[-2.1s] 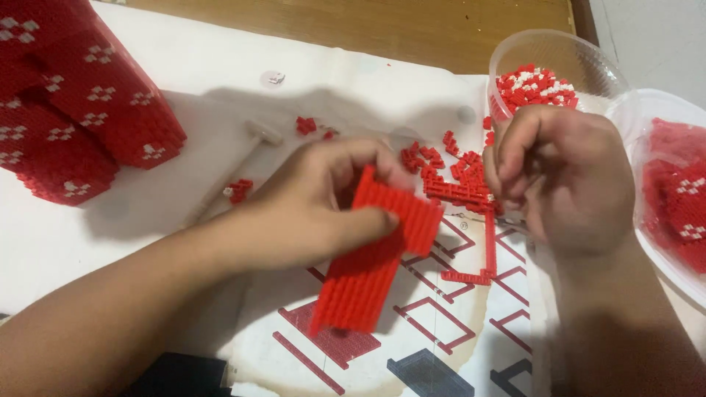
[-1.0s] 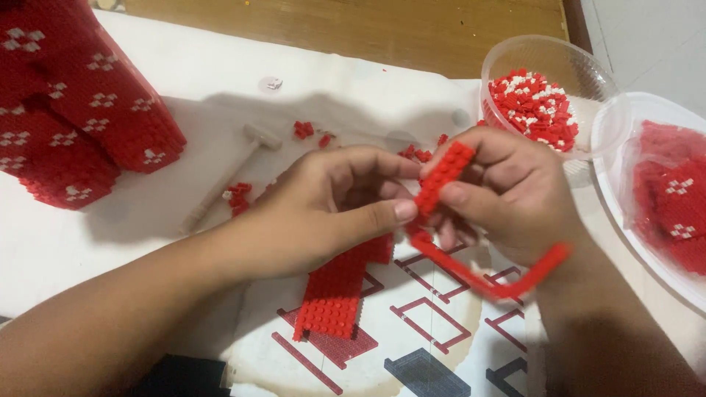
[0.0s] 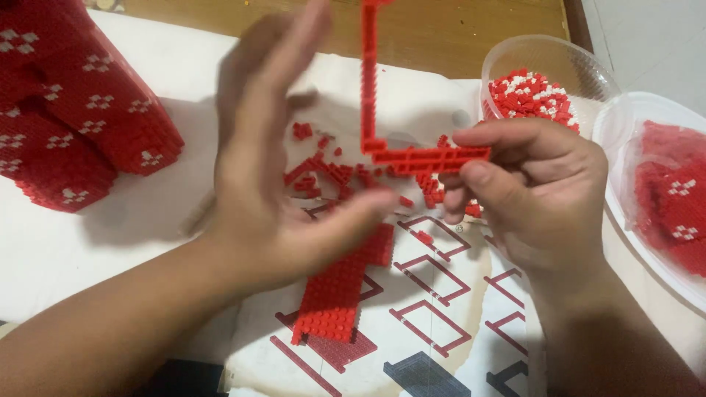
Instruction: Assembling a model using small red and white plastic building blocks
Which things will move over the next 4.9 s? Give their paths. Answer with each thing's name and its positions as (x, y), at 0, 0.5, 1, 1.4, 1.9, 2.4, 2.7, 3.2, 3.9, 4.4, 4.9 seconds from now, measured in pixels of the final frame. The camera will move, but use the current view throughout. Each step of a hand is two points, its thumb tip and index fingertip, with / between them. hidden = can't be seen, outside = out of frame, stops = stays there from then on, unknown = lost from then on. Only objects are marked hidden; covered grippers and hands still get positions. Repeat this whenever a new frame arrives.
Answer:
thin U-shaped red block frame: (370, 124) (304, 123) (302, 159) (304, 164) (304, 164) (303, 163) (333, 241) (379, 223) (380, 227) (382, 243) (376, 237)
left hand: (390, 196)/(300, 25) (368, 156)/(383, 145) (395, 184)/(406, 165) (396, 188)/(413, 169) (395, 194)/(412, 175) (397, 191)/(413, 173) (398, 178)/(402, 167) (396, 184)/(408, 148) (407, 235)/(422, 203) (415, 247)/(429, 225) (406, 238)/(422, 215)
right hand: (464, 168)/(462, 139) (441, 179)/(424, 159) (425, 179)/(418, 162) (427, 186)/(421, 182) (426, 184)/(428, 193) (427, 184)/(429, 191) (438, 169)/(419, 146) (425, 186)/(431, 144) (441, 213)/(449, 189) (438, 230)/(448, 222) (442, 223)/(431, 192)

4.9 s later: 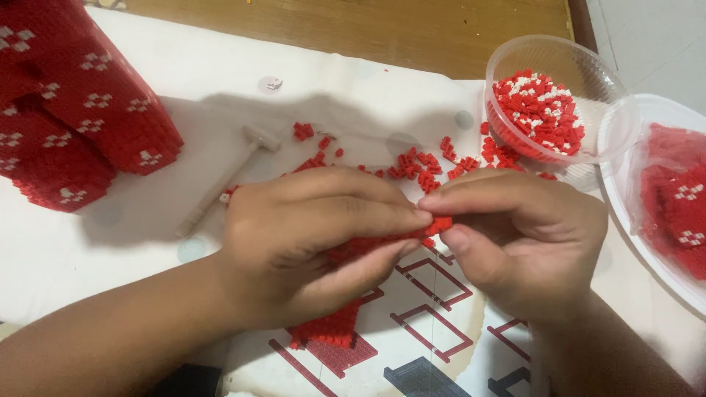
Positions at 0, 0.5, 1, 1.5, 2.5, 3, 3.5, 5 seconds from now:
thin U-shaped red block frame: (377, 241) (373, 243) (372, 236) (373, 242) (375, 247) (374, 247) (365, 223) (367, 220)
left hand: (409, 244)/(425, 220) (412, 248)/(425, 223) (416, 244)/(419, 217) (419, 248)/(420, 230) (421, 248)/(424, 229) (424, 248)/(423, 228) (411, 225)/(413, 208) (388, 199)/(422, 175)
right hand: (445, 228)/(434, 196) (450, 223)/(441, 201) (436, 212)/(435, 195) (436, 225)/(439, 209) (439, 232)/(445, 208) (439, 232)/(443, 210) (426, 216)/(425, 185) (429, 199)/(424, 210)

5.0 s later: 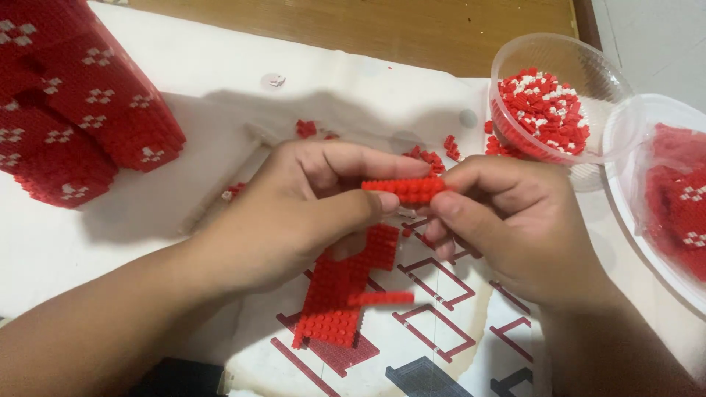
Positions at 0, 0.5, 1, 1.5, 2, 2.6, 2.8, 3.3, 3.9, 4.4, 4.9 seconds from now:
thin U-shaped red block frame: (373, 221) (352, 141) (430, 220) (363, 198) (356, 202) (323, 116) (330, 223) (331, 230) (310, 241) (279, 264) (343, 182)
small red block piece: hidden hidden hidden hidden hidden (445, 200) (465, 146) (443, 153) (461, 138) (459, 139) (449, 149)
left hand: (395, 200)/(429, 176) (396, 230)/(430, 220) (398, 237)/(428, 215) (416, 211)/(418, 175) (406, 201)/(412, 179) (362, 105)/(356, 99) (370, 134)/(382, 134) (363, 157)/(383, 168) (357, 162)/(404, 154) (366, 122)/(372, 162) (381, 183)/(363, 179)
right hand: (436, 199)/(430, 210) (486, 225)/(473, 177) (456, 211)/(475, 202) (450, 209)/(450, 181) (456, 198)/(445, 181) (456, 200)/(435, 189) (482, 138)/(464, 132) (458, 151)/(446, 144) (473, 137)/(462, 142) (468, 144)/(468, 151) (455, 155)/(458, 150)

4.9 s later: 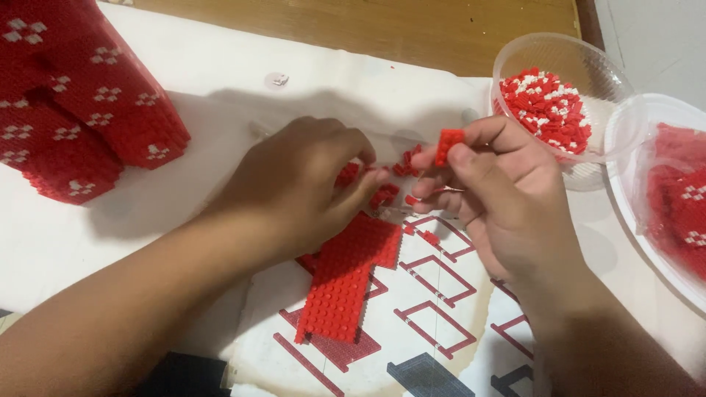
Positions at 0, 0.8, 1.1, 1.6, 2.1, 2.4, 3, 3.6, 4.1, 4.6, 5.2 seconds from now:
small red block piece: (449, 146) (403, 181) (408, 187) (409, 196) (413, 200) (414, 203) (415, 203) (409, 179) (403, 173) (399, 177) (392, 163)
left hand: (382, 180)/(364, 176) (399, 179)/(397, 183) (413, 206)/(410, 185) (412, 208)/(405, 202) (412, 213)/(397, 213) (413, 219)/(403, 215) (416, 221)/(404, 213) (404, 179)/(395, 183) (413, 199)/(412, 144) (407, 194)/(398, 187) (406, 170)/(406, 174)
right hand: (455, 152)/(458, 147) (421, 184)/(424, 163) (419, 190)/(418, 181) (417, 196)/(413, 187) (424, 200)/(419, 193) (424, 202)/(423, 199) (426, 199)/(423, 199) (436, 192)/(424, 169) (406, 191)/(412, 183) (398, 194)/(398, 186) (408, 188)/(407, 184)

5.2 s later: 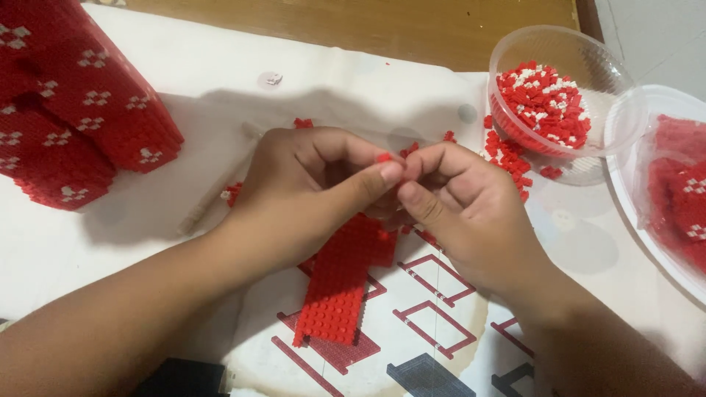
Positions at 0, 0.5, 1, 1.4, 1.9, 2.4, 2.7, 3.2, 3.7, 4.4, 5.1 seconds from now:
small red block piece: (386, 162) (391, 166) (391, 175) (389, 170) (391, 193) (408, 177) (406, 176) (403, 186) (409, 189) (411, 193) (415, 190)
left hand: (400, 170)/(401, 174) (402, 177)/(404, 177) (402, 189)/(404, 176) (397, 184)/(400, 177) (393, 170)/(391, 175) (409, 196)/(407, 177) (402, 189)/(405, 175) (401, 197)/(407, 184) (403, 199)/(412, 192) (405, 202)/(412, 193) (403, 201)/(412, 178)
right hand: (403, 188)/(402, 183) (406, 193)/(411, 189) (408, 205)/(424, 195) (408, 203)/(423, 194) (397, 195)/(404, 179) (420, 186)/(422, 176) (423, 185)/(413, 177) (415, 195)/(411, 177) (412, 202)/(404, 186) (416, 204)/(410, 190) (428, 195)/(417, 181)

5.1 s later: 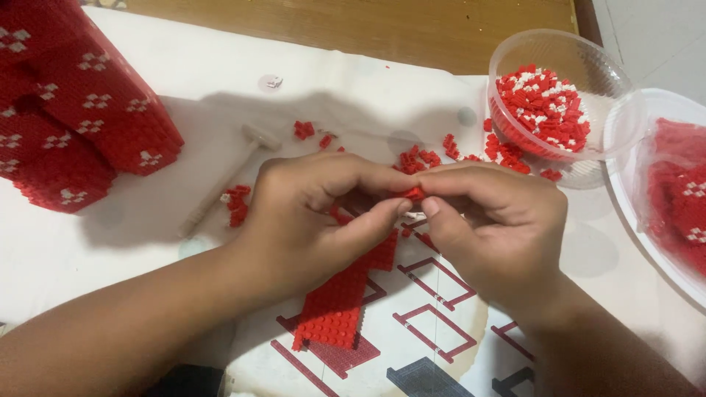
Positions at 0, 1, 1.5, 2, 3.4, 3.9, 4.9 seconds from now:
small red block piece: (414, 194) (419, 201) (416, 196) (410, 194) (385, 166) (390, 169) (389, 173)
left hand: (402, 206)/(411, 182) (411, 215)/(421, 190) (410, 210)/(419, 183) (397, 191)/(409, 177) (385, 171)/(398, 141) (395, 180)/(397, 159) (392, 180)/(401, 151)
right hand: (427, 199)/(416, 185) (430, 201)/(424, 195) (428, 197)/(425, 190) (409, 197)/(417, 177) (397, 198)/(403, 169) (398, 188)/(400, 173) (399, 190)/(398, 190)

